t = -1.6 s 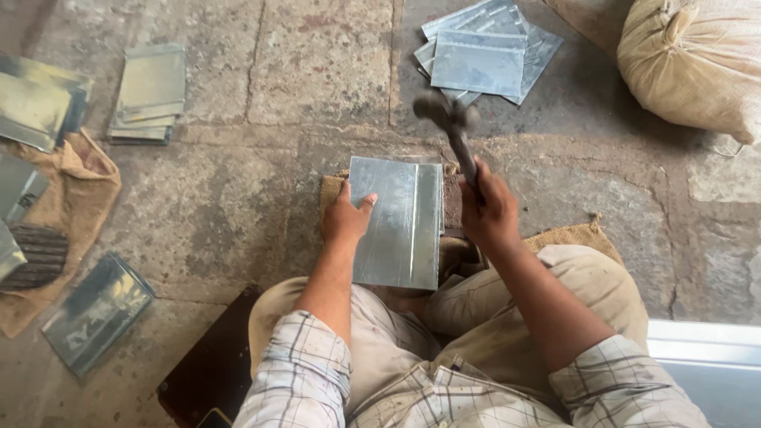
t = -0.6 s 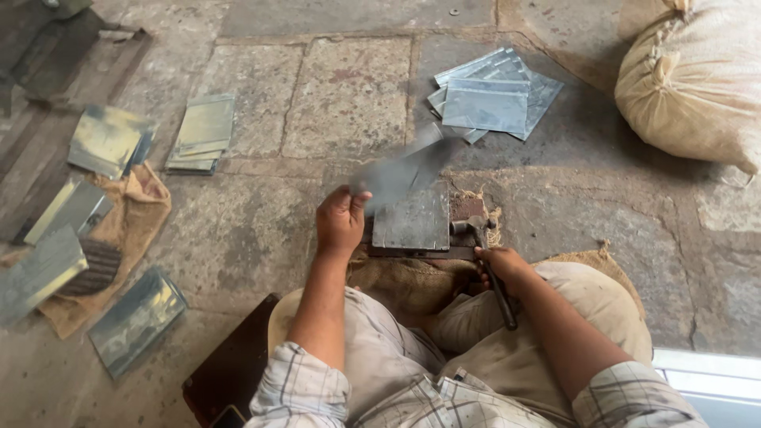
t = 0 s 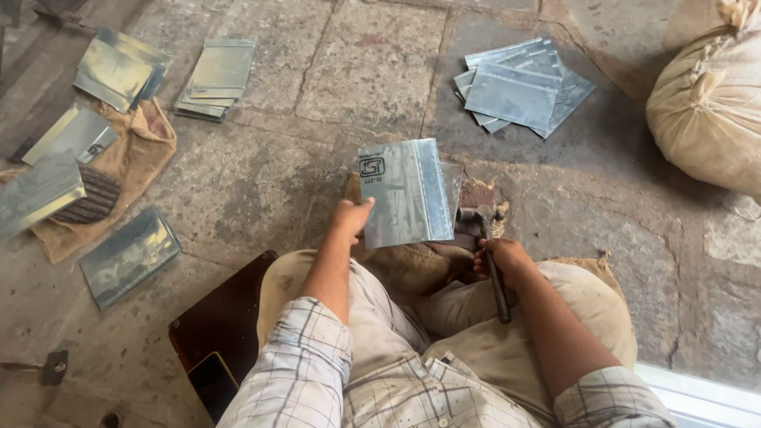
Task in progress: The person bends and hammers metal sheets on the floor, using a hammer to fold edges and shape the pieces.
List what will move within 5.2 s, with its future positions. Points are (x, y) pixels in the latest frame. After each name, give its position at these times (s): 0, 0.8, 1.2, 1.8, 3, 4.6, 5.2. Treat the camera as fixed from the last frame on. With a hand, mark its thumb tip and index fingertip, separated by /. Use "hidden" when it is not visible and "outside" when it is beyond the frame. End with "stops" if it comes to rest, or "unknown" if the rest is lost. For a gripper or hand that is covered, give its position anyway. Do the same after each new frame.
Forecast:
hammer: (490, 256) (627, 207) (457, 212) (446, 234) (451, 218) (615, 99) (537, 131)
metal sheet with black stamp: (404, 193) (402, 175) (402, 173) (403, 172) (404, 175) (416, 186) (417, 192)
left hand: (373, 199)/(358, 209) (385, 178)/(365, 192) (384, 178)/(365, 193) (385, 176)/(364, 190) (386, 179)/(366, 190) (394, 186)/(372, 196) (395, 190)/(370, 192)
right hand: (479, 236)/(475, 246) (602, 215)/(609, 209) (465, 233)/(464, 229) (455, 249)/(457, 233) (461, 233)/(464, 227) (605, 174)/(586, 153) (534, 186)/(537, 173)

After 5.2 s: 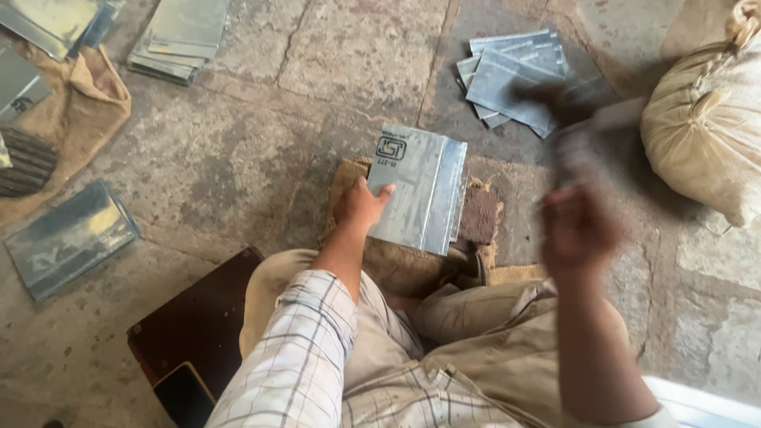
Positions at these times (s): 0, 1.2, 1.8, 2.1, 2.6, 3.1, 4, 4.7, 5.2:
hammer: (571, 149) (468, 213) (457, 220) (697, 191) (508, 175) (453, 212) (494, 161) (534, 143) (463, 201)
metal sheet with black stamp: (416, 190) (410, 199) (411, 198) (408, 205) (407, 207) (408, 208) (408, 216) stops
left hand: (394, 187)/(364, 186) (398, 194)/(360, 188) (397, 190)/(362, 183) (395, 196)/(361, 189) (394, 198)/(356, 186) (397, 191)/(360, 177) (397, 201)/(357, 179) (395, 196)/(362, 167) (393, 197)/(362, 169)
right hand: (561, 208)/(565, 194) (480, 237)/(480, 230) (475, 232)/(474, 230) (661, 229)/(654, 197) (516, 204)/(513, 207) (480, 216)/(480, 215) (509, 200)/(530, 173) (536, 183)/(533, 183) (476, 209)/(481, 195)

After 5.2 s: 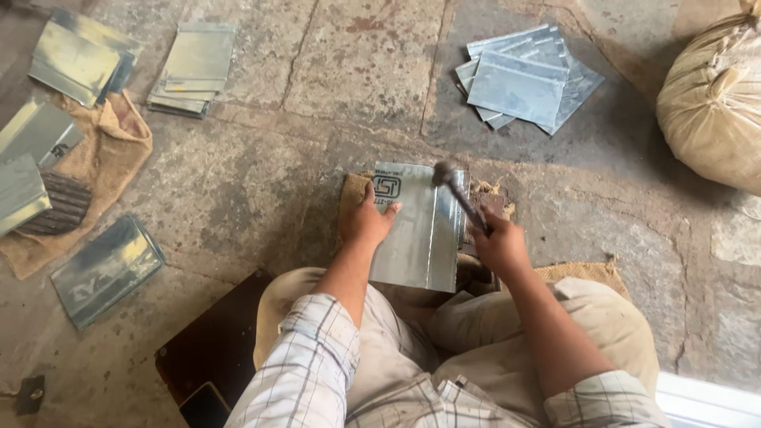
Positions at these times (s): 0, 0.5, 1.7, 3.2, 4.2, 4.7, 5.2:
hammer: (467, 206) (477, 185) (486, 202) (491, 202) (477, 207) (474, 216) (471, 221)
metal sheet with black stamp: (415, 226) (414, 228) (410, 223) (396, 206) (384, 199) (381, 195) (377, 194)
left hand: (399, 207)/(367, 182) (399, 206)/(366, 181) (392, 202)/(362, 179) (371, 188)/(353, 189) (358, 182)/(340, 185) (355, 180)/(338, 184) (346, 180)/(333, 184)
right hand: (481, 213)/(486, 198) (481, 208)/(488, 196) (496, 214)/(501, 202) (488, 221)/(494, 215) (482, 228)/(489, 220) (479, 234)/(489, 220) (481, 239)/(491, 228)

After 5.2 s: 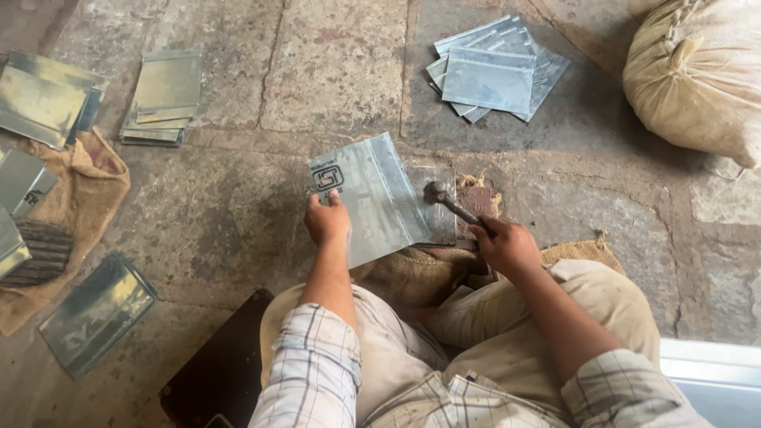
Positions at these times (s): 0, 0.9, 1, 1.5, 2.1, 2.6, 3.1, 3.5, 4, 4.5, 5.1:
hammer: (464, 214) (494, 199) (501, 203) (498, 235) (506, 237) (507, 225) (509, 229) (512, 232) (513, 240) (510, 231) (500, 226)
metal sheet with black stamp: (367, 200) (369, 193) (369, 196) (476, 28) (533, 14) stops
plain metal sheet: hidden hidden hidden hidden hidden (204, 170) (320, 194) (319, 195) (317, 197) (325, 174) (410, 195)
stack of metal sheets: (48, 101) (48, 101) (48, 101) (48, 101) (48, 101) (48, 101) (288, 201) (299, 192) (305, 187) (298, 195) (298, 195)
left hand: (335, 189)/(322, 195) (324, 189)/(313, 192) (325, 194)/(323, 196) (442, 145)/(431, 137) (294, 195)/(298, 194) (251, 229)/(257, 224) (292, 220)/(291, 230) (303, 216)/(285, 222) (309, 215)/(288, 221) (316, 181)/(311, 179) (391, 206)/(390, 209)
right hand: (476, 230)/(485, 218) (503, 217)/(503, 224) (507, 219)/(503, 223) (481, 233)/(486, 241) (480, 231)/(500, 232) (484, 235)/(506, 221) (491, 241)/(512, 225) (500, 248)/(520, 235) (502, 254)/(519, 244) (497, 229)/(497, 231) (485, 223)/(484, 229)

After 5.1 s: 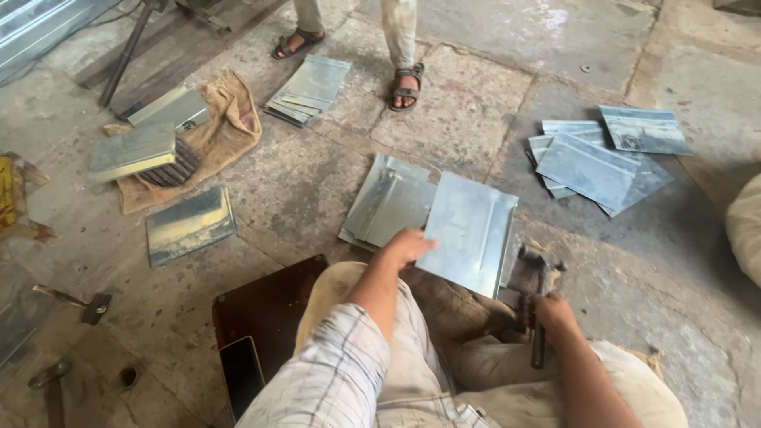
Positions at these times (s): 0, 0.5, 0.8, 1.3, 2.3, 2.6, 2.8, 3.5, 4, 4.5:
hammer: (541, 300) (536, 303) (578, 275) (529, 291) (692, 307) (538, 299) (521, 264) (548, 256) (501, 285) (691, 417)
plain metal sheet: (468, 233) (459, 242) (444, 217) (438, 206) (438, 209) (439, 209) (438, 211) (443, 216) (449, 221) (451, 225)
left hand: (448, 236)/(445, 240) (444, 229)/(419, 236) (428, 209)/(403, 209) (426, 206)/(400, 205) (425, 209)/(398, 196) (426, 208)/(397, 197) (426, 209)/(398, 195) (431, 215)/(404, 200) (435, 217)/(409, 199) (437, 220)/(411, 203)
right hand: (527, 290)/(524, 296) (522, 294)/(523, 298) (568, 294)/(571, 290) (527, 314)/(531, 305) (665, 322)/(654, 301) (525, 312)/(519, 298) (529, 295)/(525, 310) (548, 290)/(543, 299) (501, 305)/(506, 318) (602, 332)/(598, 318)

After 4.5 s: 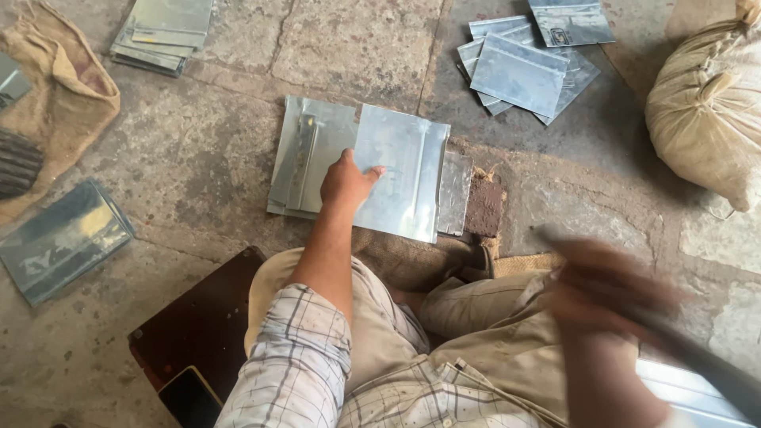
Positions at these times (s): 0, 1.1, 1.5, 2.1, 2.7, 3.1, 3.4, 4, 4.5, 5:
hammer: (666, 333) (702, 223) (462, 220) (463, 219) (543, 238) (668, 201) (563, 250) (684, 255) (626, 154) (490, 173)
plain metal sheet: (398, 172) (397, 184) (396, 183) (396, 190) (395, 192) (397, 200) stops
right hand: (575, 266)/(569, 252) (654, 231)/(628, 228) (473, 237)/(477, 243) (477, 232)/(481, 238) (511, 236)/(508, 238) (637, 215)/(611, 204) (530, 233)/(520, 233) (681, 263)/(632, 244) (616, 197)/(594, 202) (500, 205)/(497, 224)

